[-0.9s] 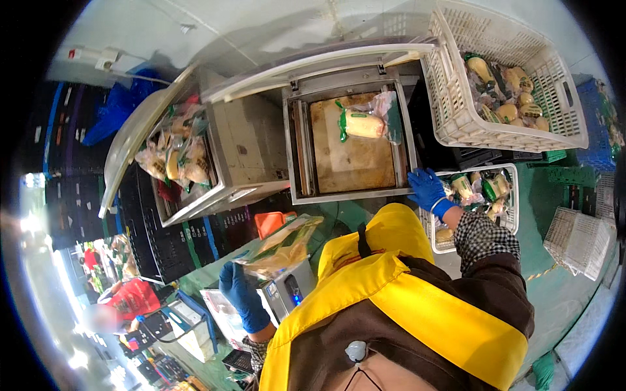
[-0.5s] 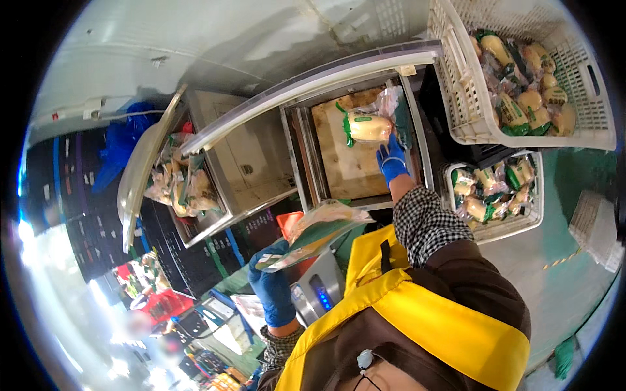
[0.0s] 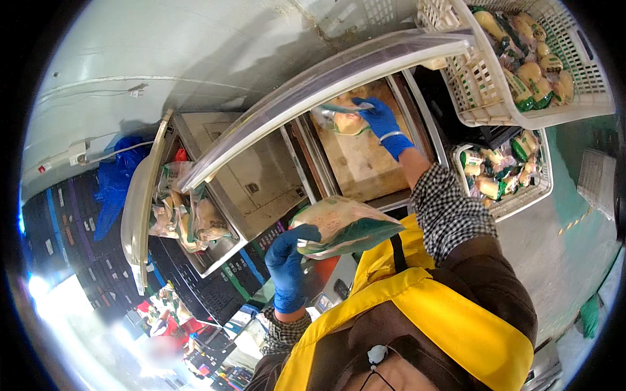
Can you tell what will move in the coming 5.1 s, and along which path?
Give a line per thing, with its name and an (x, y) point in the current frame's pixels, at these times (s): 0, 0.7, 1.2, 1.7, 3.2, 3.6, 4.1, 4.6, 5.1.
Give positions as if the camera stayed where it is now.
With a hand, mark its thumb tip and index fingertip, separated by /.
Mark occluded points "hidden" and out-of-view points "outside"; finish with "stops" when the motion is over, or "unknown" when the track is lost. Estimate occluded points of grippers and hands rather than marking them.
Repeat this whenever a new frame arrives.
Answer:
chicken in clear and green plastic bag: (349, 119) (362, 96) stops
chicken in clear and green plastic bag: (342, 226) (367, 177) (387, 157) (388, 158) (397, 159) (401, 159) (397, 161) (403, 158) (403, 161)
left hand: (303, 244)/(310, 234) (331, 173)/(335, 168) (391, 116)/(386, 118) (414, 121)/(395, 125) (394, 121)/(392, 122) (399, 120)/(399, 123) (392, 126)/(389, 130) (401, 117)/(399, 121) (418, 128)/(398, 113)
right hand: (360, 107)/(360, 101) (399, 182)/(397, 169) (404, 181)/(405, 179) (398, 178)/(396, 178) (409, 197)/(428, 173) (411, 197)/(429, 174) (412, 199)/(430, 174) (417, 203)/(433, 177) (422, 204)/(435, 179)

